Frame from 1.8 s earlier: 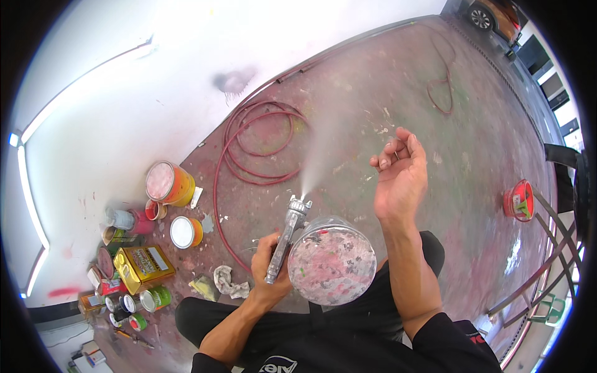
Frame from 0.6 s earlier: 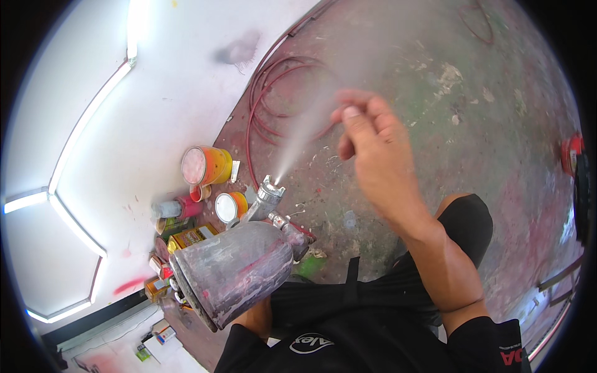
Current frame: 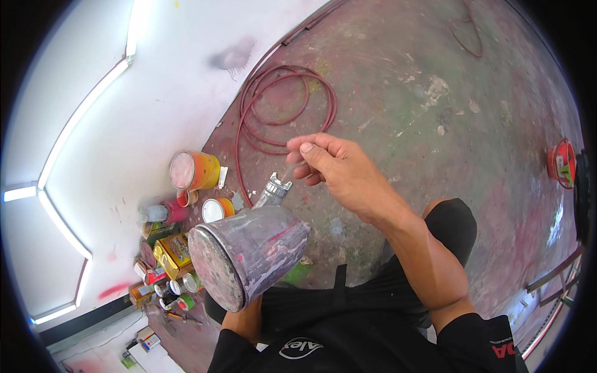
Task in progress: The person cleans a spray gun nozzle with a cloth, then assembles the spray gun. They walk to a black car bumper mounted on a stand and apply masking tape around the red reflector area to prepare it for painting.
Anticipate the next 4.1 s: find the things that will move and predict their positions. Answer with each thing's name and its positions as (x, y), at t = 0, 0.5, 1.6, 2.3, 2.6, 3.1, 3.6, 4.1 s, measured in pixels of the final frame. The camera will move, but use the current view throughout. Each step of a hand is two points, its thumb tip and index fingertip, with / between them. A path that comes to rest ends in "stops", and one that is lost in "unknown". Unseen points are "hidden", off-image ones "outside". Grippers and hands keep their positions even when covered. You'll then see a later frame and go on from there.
metal spray gun with paint-stained cup: (252, 242) (247, 241) (349, 237) (354, 234) (350, 230) (302, 229) (265, 237) (336, 308)
red air hose: (275, 117) (276, 118) (232, 159) (240, 150) (243, 143) (270, 120) (291, 103) (340, 39)
left hand: (252, 234)/(265, 223) (252, 233)/(259, 219) (320, 236)/(299, 217) (321, 232)/(301, 213) (317, 230)/(297, 216) (295, 231)/(282, 215) (289, 235)/(278, 212) (316, 299)/(311, 229)
right hand: (309, 143)/(294, 145) (379, 104)/(371, 90) (306, 163)/(323, 192) (355, 109)/(351, 137) (440, 81)/(416, 82) (418, 86)/(397, 85) (376, 100)/(358, 105) (456, 187)/(442, 196)

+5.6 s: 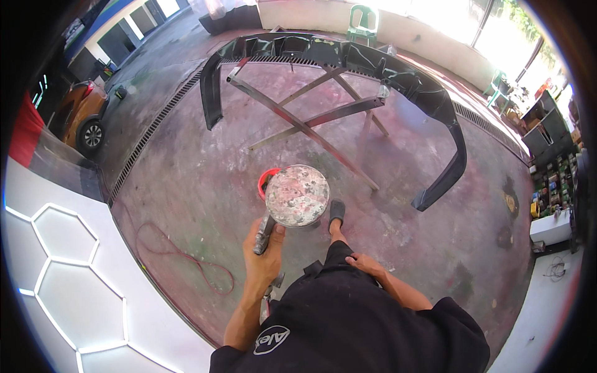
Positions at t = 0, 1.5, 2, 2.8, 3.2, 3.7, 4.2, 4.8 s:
metal spray gun with paint-stained cup: (289, 203) (283, 57) (326, 67) (362, 69) (297, 102) (265, 101) (264, 92) (272, 97)
red air hose: (187, 259) (223, 83) (249, 70) (275, 72) (253, 99) (234, 88) (239, 87) (245, 87)
left hand: (281, 224)/(277, 219) (282, 64)/(283, 73) (319, 69)/(315, 75) (349, 74)/(338, 73) (296, 106)/(292, 104) (275, 104)/(276, 114) (274, 96)/(273, 104) (281, 99)/(282, 108)
right hand: (348, 257)/(352, 254) (371, 166)/(374, 173) (383, 171)/(384, 179) (391, 155)/(388, 166) (373, 43)/(368, 41) (316, 32)/(327, 19) (310, 94)/(308, 73) (315, 69)/(311, 54)

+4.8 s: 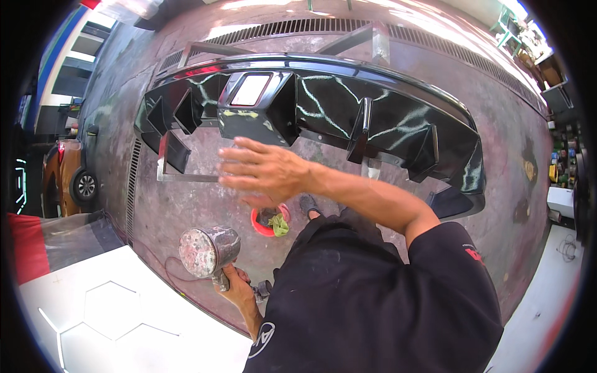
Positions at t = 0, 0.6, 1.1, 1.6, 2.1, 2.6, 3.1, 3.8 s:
metal spray gun with paint-stained cup: (212, 256) (221, 263) (225, 211) (227, 212) (284, 252) (382, 288) (425, 272) (414, 239)
red air hose: (179, 276) (179, 281) (174, 269) (160, 247) (262, 333) outside (374, 356) (383, 327)
left hand: (222, 260)/(229, 260) (229, 269)/(236, 270) (218, 222)/(205, 206) (220, 209)/(222, 196) (271, 254)/(278, 239) (370, 293)/(374, 281) (411, 275)/(415, 263) (404, 245)/(405, 234)
right hand: (244, 197)/(223, 180) (270, 230)/(260, 218) (298, 227)/(301, 226) (292, 249)/(306, 266) (316, 314)/(312, 302) (334, 354)/(335, 348) (355, 350)/(358, 348) (357, 342)/(368, 345)

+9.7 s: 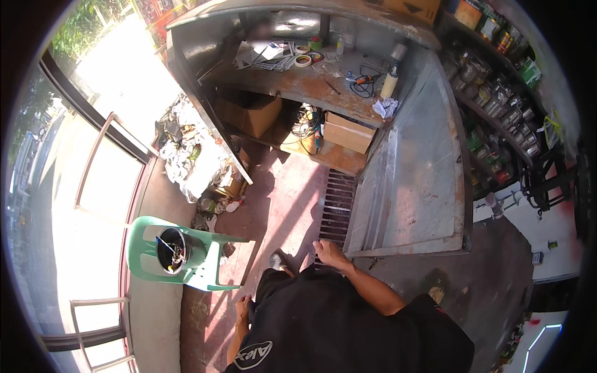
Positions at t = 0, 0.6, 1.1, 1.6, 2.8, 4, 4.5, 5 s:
cream masking tape roll: (303, 61) (303, 61) (301, 72) (217, 194) outside hidden hidden hidden
left hand: (247, 294)/(249, 296) (220, 249)/(223, 253) (245, 224)/(242, 234) (237, 183)/(230, 180) outside unknown
right hand: (315, 243)/(318, 248) (305, 100)/(306, 100) (303, 81)/(307, 78) (239, 183)/(232, 183) outside unknown

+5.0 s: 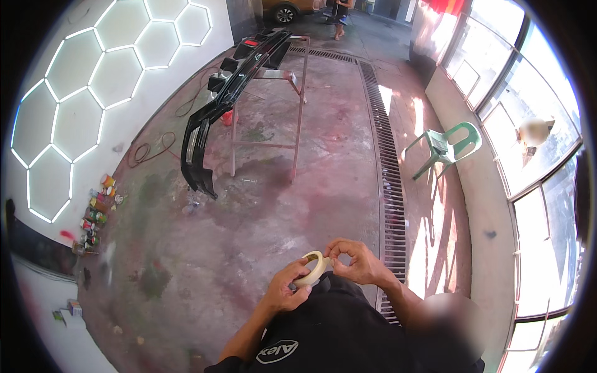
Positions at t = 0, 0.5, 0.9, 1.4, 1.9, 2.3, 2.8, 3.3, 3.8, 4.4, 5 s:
cream masking tape roll: (310, 269) (299, 225) (332, 173) (325, 142) (270, 173) (258, 169) (265, 161) (266, 164) (265, 161) (265, 159) (268, 157)
left hand: (307, 284)/(309, 275) (288, 210)/(301, 220) (321, 161)/(332, 165) (328, 138)/(324, 133) (267, 162)/(272, 166) (254, 160)/(260, 165) (261, 152)/(265, 157) (259, 155)/(262, 159) (260, 152)/(265, 156) stops
right hand: (334, 263)/(336, 261) (325, 215)/(308, 208) (341, 156)/(339, 158) (326, 127)/(325, 131) (261, 94)/(263, 98) (232, 99)/(233, 100) (231, 100)/(231, 96) (232, 103)/(235, 98) (230, 101)/(234, 97) (236, 101)/(238, 104) (239, 105)/(242, 106)

